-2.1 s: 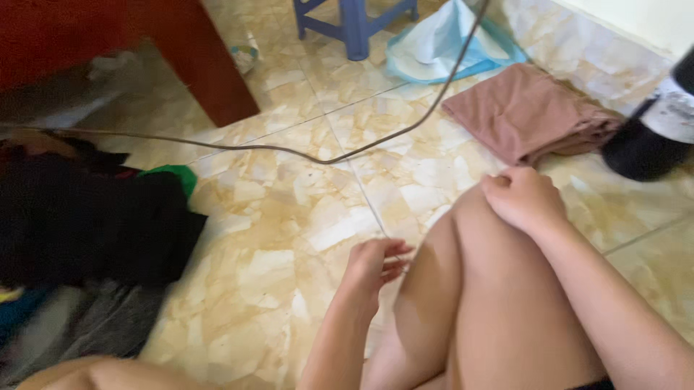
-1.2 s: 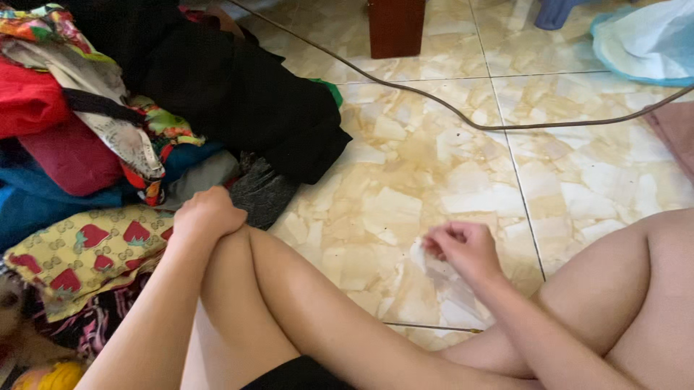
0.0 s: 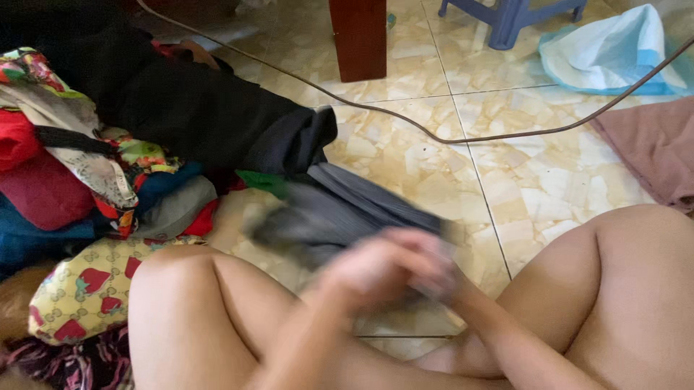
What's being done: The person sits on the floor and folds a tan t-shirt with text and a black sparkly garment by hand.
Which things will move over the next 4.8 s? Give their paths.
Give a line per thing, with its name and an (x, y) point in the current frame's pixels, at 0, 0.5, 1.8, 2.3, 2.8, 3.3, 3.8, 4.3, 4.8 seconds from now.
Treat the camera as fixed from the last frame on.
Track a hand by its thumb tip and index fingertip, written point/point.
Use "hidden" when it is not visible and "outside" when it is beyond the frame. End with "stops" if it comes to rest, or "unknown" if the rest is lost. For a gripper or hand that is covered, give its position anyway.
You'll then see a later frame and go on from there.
black sparkly garment: (342, 217) (421, 240) (392, 248) (356, 271) (380, 286) (381, 172) (373, 219) (370, 213) (378, 211)
left hand: (432, 282)/(440, 271) (324, 259)/(334, 228) (377, 250)/(381, 268) (315, 229)/(354, 231) (406, 315)/(397, 274) (265, 152)/(265, 141) (341, 244)/(324, 265) (380, 268)/(375, 294) (363, 258)/(374, 268)
right hand: (393, 261)/(383, 245) (501, 228)/(517, 197) (418, 337)/(407, 308) (435, 230)/(430, 231) (394, 275)/(408, 285) (521, 127)/(509, 122) (452, 219)/(465, 217) (459, 247)/(464, 226) (476, 242)/(477, 216)

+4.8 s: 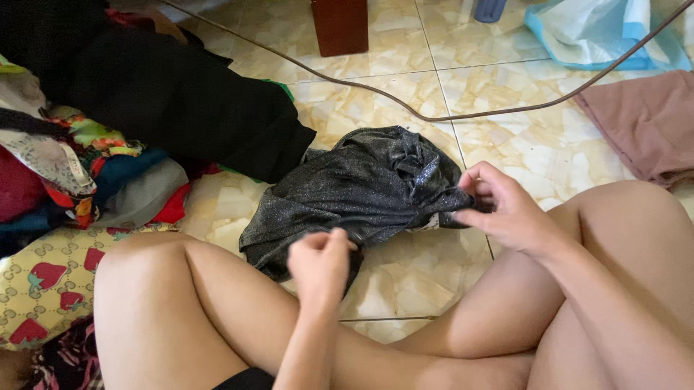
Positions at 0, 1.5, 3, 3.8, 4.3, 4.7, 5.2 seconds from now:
black sparkly garment: (356, 195) (373, 193) (353, 181) (370, 196) (371, 203) (369, 202) (368, 234)
left hand: (342, 243)/(354, 254) (325, 186)/(325, 164) (277, 182)/(275, 181) (248, 197)/(269, 204) (287, 225)/(292, 214) (262, 210)/(259, 222) (397, 198)/(410, 195)
right hand: (457, 225)/(459, 198) (478, 209)/(482, 208) (505, 191)/(507, 182) (475, 230)/(474, 220) (475, 241)/(473, 228) (467, 239)/(460, 226) (406, 255)/(406, 225)

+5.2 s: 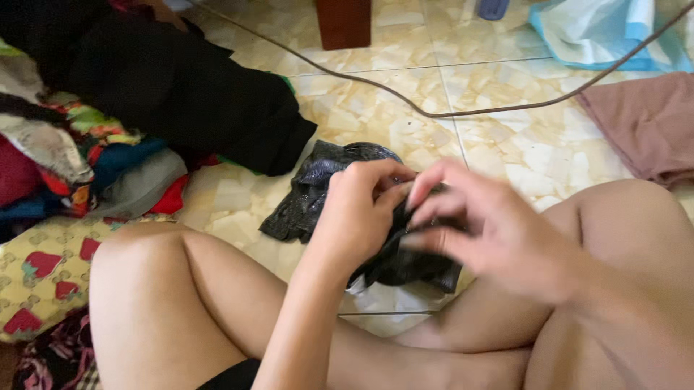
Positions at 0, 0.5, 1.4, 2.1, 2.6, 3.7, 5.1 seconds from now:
black sparkly garment: (374, 227) (386, 236) (379, 210) (378, 210) (376, 210) (365, 213) (360, 217)
left hand: (404, 192)/(417, 189) (423, 210)/(412, 209) (402, 219)/(420, 204) (394, 225)/(409, 186) (421, 232)/(407, 221) (444, 276)/(402, 285) (334, 210)/(332, 219)
right hand: (414, 248)/(414, 219) (427, 249)/(421, 244) (428, 225)/(410, 195) (428, 225)/(415, 203) (423, 221)/(423, 209) (409, 257)/(373, 255) (417, 226)/(410, 219)

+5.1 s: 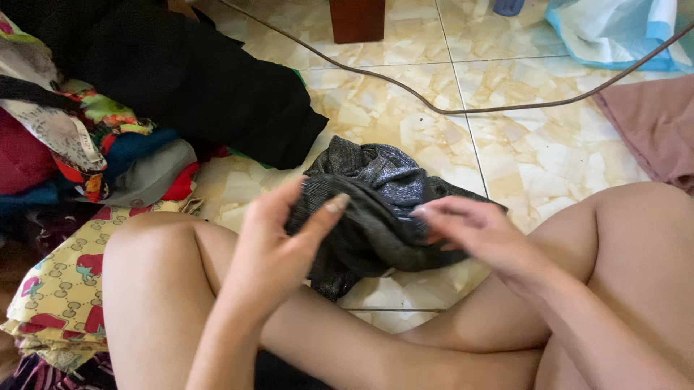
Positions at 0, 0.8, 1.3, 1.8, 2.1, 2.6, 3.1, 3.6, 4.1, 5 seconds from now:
black sparkly garment: (369, 214) (315, 227) (318, 230) (315, 230) (314, 231) (312, 232) (308, 231) (308, 232) (327, 219) (357, 220)
left hand: (345, 207)/(342, 216) (206, 208)/(215, 215) (201, 208)/(210, 220) (203, 207)/(212, 217) (209, 210)/(222, 214) (211, 211)/(222, 214) (207, 213)/(220, 216) (211, 213)/(222, 218) (244, 182)/(251, 188) (300, 189)/(297, 195)
right hand: (426, 225)/(418, 217) (413, 279)/(413, 240) (390, 270)/(407, 228) (380, 270)/(396, 249) (378, 285)/(397, 255) (379, 263)/(395, 253) (341, 270)/(343, 233) (344, 270)/(358, 251) (396, 216)/(427, 225) (447, 192)/(452, 202)

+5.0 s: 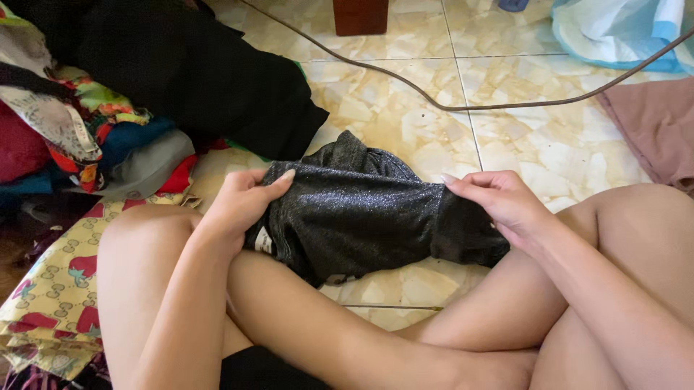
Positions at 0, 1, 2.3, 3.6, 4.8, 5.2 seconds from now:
black sparkly garment: (358, 214) (376, 228) (360, 218) (366, 216) (362, 218) (359, 216)
left hand: (301, 182)/(297, 189) (431, 188)/(427, 197) (372, 164)/(370, 166) (337, 192)/(331, 196) (335, 193)/(330, 197) (326, 180)/(327, 186)
right hand: (450, 189)/(454, 199) (441, 183)/(446, 197) (428, 220)/(438, 221) (441, 199)/(439, 178) (439, 204)/(432, 195) (437, 197)/(432, 192)

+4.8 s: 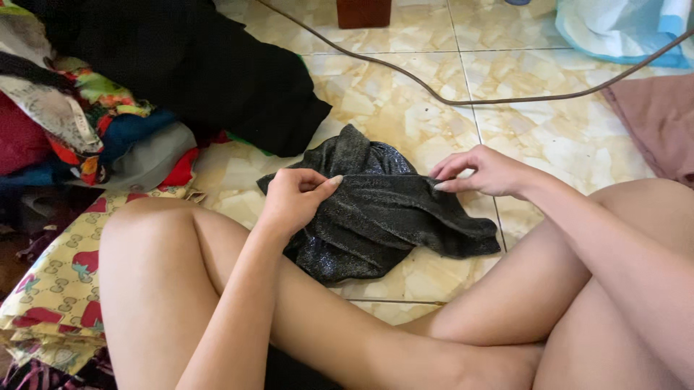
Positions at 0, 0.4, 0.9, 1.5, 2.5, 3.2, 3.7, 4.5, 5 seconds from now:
black sparkly garment: (367, 211) (363, 209) (360, 211) (362, 208) (354, 207) (352, 205) (361, 219) (357, 204) (357, 202)
left hand: (340, 186)/(334, 190) (330, 172)/(332, 179) (326, 189)/(328, 182) (434, 205)/(432, 217) (433, 192)/(421, 201) (435, 209)/(426, 220) (425, 179)/(412, 185) (454, 200)/(475, 186) (447, 217)/(477, 190)
right hand: (443, 197)/(436, 188) (441, 190)/(436, 185) (439, 188)/(439, 175) (462, 229)/(448, 220) (457, 230)/(446, 224) (473, 215)/(461, 198) (426, 293)/(422, 283) (493, 187)/(510, 172) (491, 189)/(506, 165)

